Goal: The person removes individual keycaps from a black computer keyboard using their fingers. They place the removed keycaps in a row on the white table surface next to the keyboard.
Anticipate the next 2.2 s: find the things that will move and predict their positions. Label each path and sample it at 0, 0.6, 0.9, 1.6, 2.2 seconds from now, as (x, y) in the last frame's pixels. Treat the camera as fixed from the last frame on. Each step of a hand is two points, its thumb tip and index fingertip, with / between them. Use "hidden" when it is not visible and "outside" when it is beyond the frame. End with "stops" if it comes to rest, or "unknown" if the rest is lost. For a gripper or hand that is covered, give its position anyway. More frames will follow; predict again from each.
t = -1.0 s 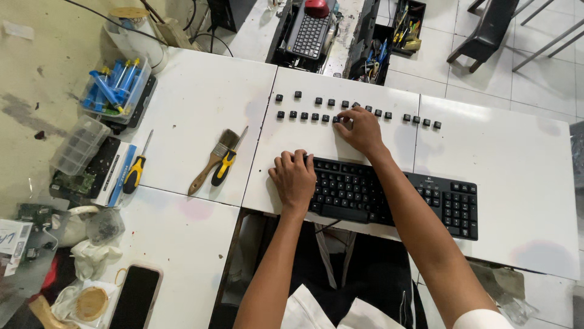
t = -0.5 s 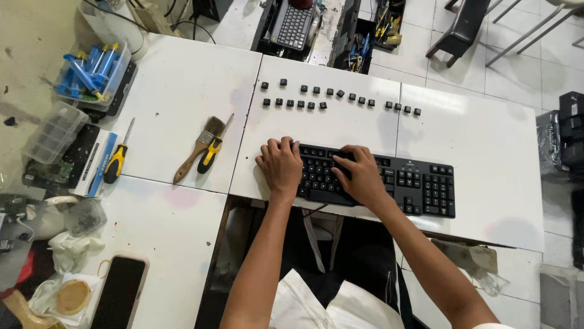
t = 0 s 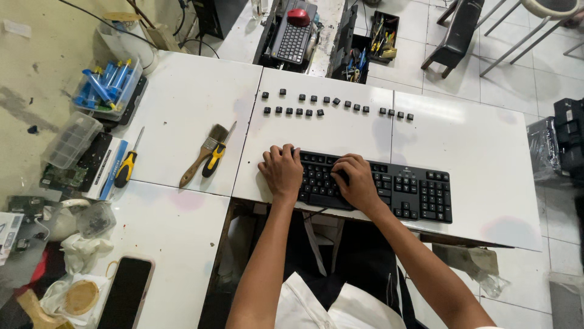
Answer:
right hand: (332, 173)/(334, 172) (326, 121)/(324, 108) (323, 119)/(320, 111) stops

